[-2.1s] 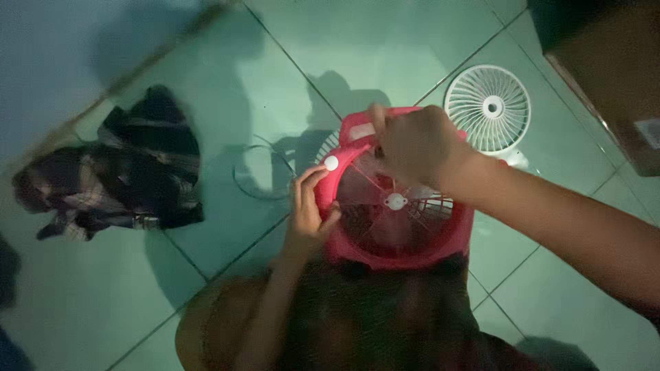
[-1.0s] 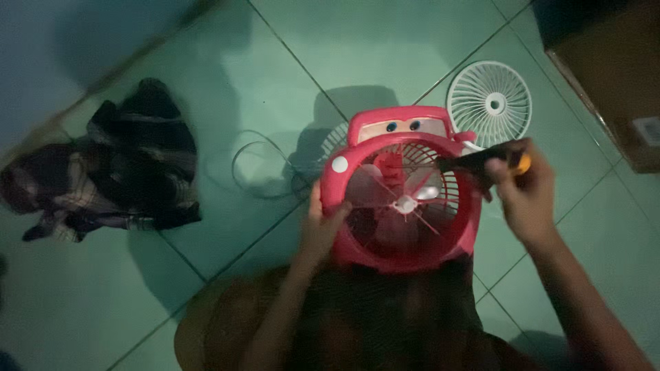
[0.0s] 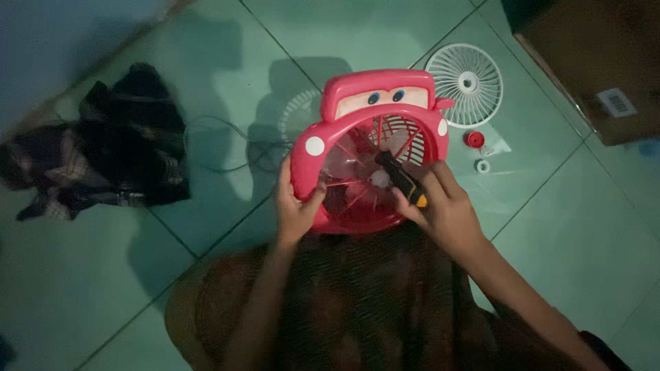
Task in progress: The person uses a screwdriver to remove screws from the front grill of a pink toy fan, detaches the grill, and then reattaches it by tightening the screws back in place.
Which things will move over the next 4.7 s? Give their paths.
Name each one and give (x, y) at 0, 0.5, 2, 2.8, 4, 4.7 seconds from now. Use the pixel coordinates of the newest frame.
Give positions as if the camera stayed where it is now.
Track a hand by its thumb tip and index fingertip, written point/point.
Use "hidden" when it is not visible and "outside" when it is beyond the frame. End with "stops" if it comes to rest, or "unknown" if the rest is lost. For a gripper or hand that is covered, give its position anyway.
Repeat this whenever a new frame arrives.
pink car-shaped toy fan: (371, 154) (370, 152) (371, 151) (362, 155) (364, 149) (358, 146)
black and orange screwdriver: (397, 174) (389, 168) (378, 155) (381, 131) (483, 141) (435, 145)
left hand: (323, 184)/(298, 151) (321, 185)/(295, 151) (324, 187)/(299, 151) (319, 175)/(303, 153) (309, 160)/(282, 130) (308, 160)/(276, 131)
right hand: (395, 198)/(408, 165) (387, 186)/(397, 156) (379, 187)/(380, 148) (377, 147)/(401, 121) (522, 120)/(490, 141) (434, 140)/(457, 128)

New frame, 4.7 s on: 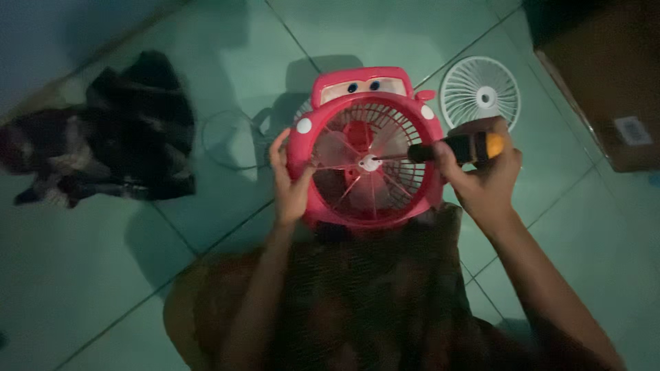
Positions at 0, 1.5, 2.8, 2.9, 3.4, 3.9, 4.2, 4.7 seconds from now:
black and orange screwdriver: (440, 151) (399, 149) (393, 143) (391, 143) (389, 158) (391, 151) (388, 146) (393, 151)
left hand: (316, 160)/(288, 129) (320, 167)/(302, 138) (318, 164)/(295, 132) (318, 164)/(297, 133) (319, 162)/(304, 135) (319, 162)/(302, 137) stops
right hand: (439, 146)/(463, 136) (391, 160)/(423, 118) (401, 108)/(422, 92) (393, 114)/(425, 94) (397, 174)/(388, 144) (404, 164)/(402, 139) (395, 151)/(408, 115) (392, 154)/(407, 110)

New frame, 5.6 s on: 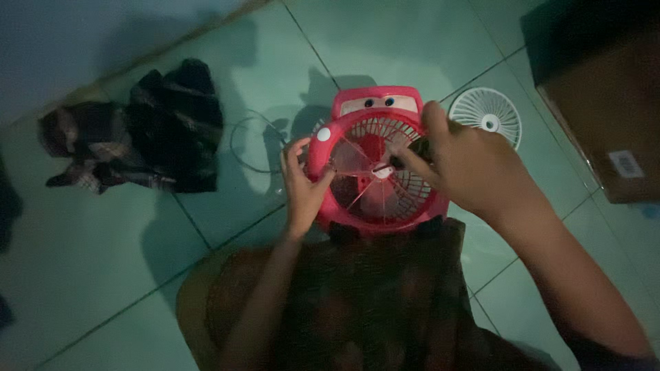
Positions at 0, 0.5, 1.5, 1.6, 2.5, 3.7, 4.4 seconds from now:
left hand: (332, 170)/(306, 139) (333, 170)/(283, 140) (333, 167)/(308, 146) (332, 168)/(309, 145) (331, 172)/(309, 142) (332, 173)/(307, 144) (332, 171)/(304, 147)
right hand: (406, 161)/(431, 120) (417, 178)/(415, 146) (398, 168)/(426, 153) (402, 185)/(399, 147) (408, 153)/(430, 126) (397, 173)/(390, 127) (405, 178)/(416, 140)

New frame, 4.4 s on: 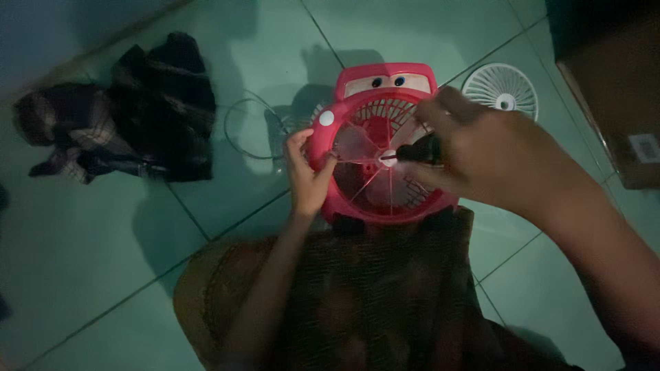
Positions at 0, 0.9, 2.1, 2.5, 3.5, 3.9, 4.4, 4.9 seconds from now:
left hand: (335, 155)/(305, 129) (335, 155)/(300, 127) (337, 155)/(300, 130) (337, 156)/(298, 129) (341, 155)/(298, 118) (338, 155)/(313, 125) (342, 154)/(317, 126) (341, 156)/(319, 120)
right hand: (415, 166)/(429, 123) (421, 174)/(443, 131) (420, 156)/(433, 119) (409, 170)/(437, 128) (416, 183)/(408, 135) (418, 170)/(414, 137) (426, 161)/(464, 135) (432, 162)/(462, 132)

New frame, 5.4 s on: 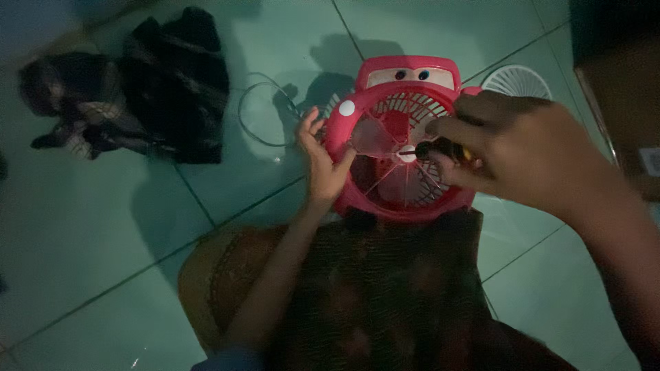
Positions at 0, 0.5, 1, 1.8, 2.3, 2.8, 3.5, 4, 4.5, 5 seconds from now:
black and orange screwdriver: (434, 150) (436, 145) (424, 148) (441, 136) (432, 160) (453, 154) (433, 145) (432, 144) (438, 147) (511, 136)
left hand: (353, 148)/(312, 110) (353, 147)/(322, 113) (349, 149)/(327, 116) (348, 149)/(326, 115) (349, 146)/(312, 114) (349, 149)/(322, 115) (349, 150)/(315, 111) (349, 148)/(330, 118) stops
right hand: (435, 169)/(438, 128) (453, 165)/(464, 127) (429, 149)/(418, 129) (455, 146)/(466, 113) (433, 175)/(460, 177) (467, 154)/(481, 125) (435, 165)/(458, 125) (451, 180)/(441, 127) (453, 181)/(445, 126) (530, 165)/(555, 118)

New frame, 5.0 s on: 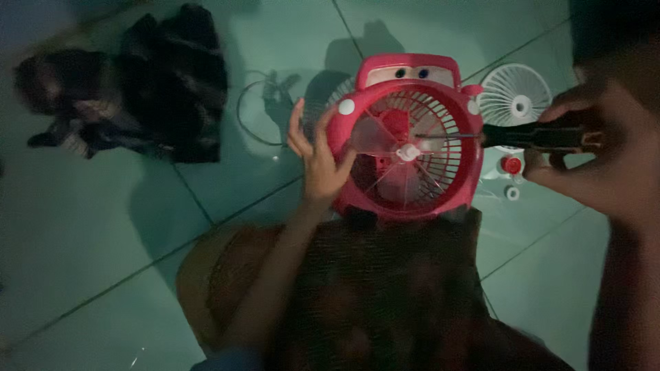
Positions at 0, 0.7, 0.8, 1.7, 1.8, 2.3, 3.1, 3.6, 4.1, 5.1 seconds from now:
black and orange screwdriver: (511, 136) (561, 180) (555, 189) (543, 211) (538, 212) (522, 212) (494, 215) (519, 204) (514, 175) (524, 182)
small metal screw: hidden hidden hidden hidden hidden hidden (465, 196) (434, 187) (422, 192) hidden
left hand: (350, 149)/(330, 113) (343, 148)/(330, 118) (348, 149)/(331, 115) (339, 134)/(335, 106) (358, 132)/(353, 100) (409, 163)/(396, 185) (452, 200)/(459, 185) (426, 195)/(426, 185) (425, 198)/(419, 191) (465, 227)/(455, 219)
right hand: (530, 165)/(556, 118) (572, 196)/(569, 184) (567, 206)/(564, 190) (550, 232)/(544, 216) (545, 232)/(537, 217) (531, 229)/(521, 220) (512, 226)/(502, 213) (534, 224)/(526, 217) (507, 197)/(523, 189) (465, 228)/(466, 216)

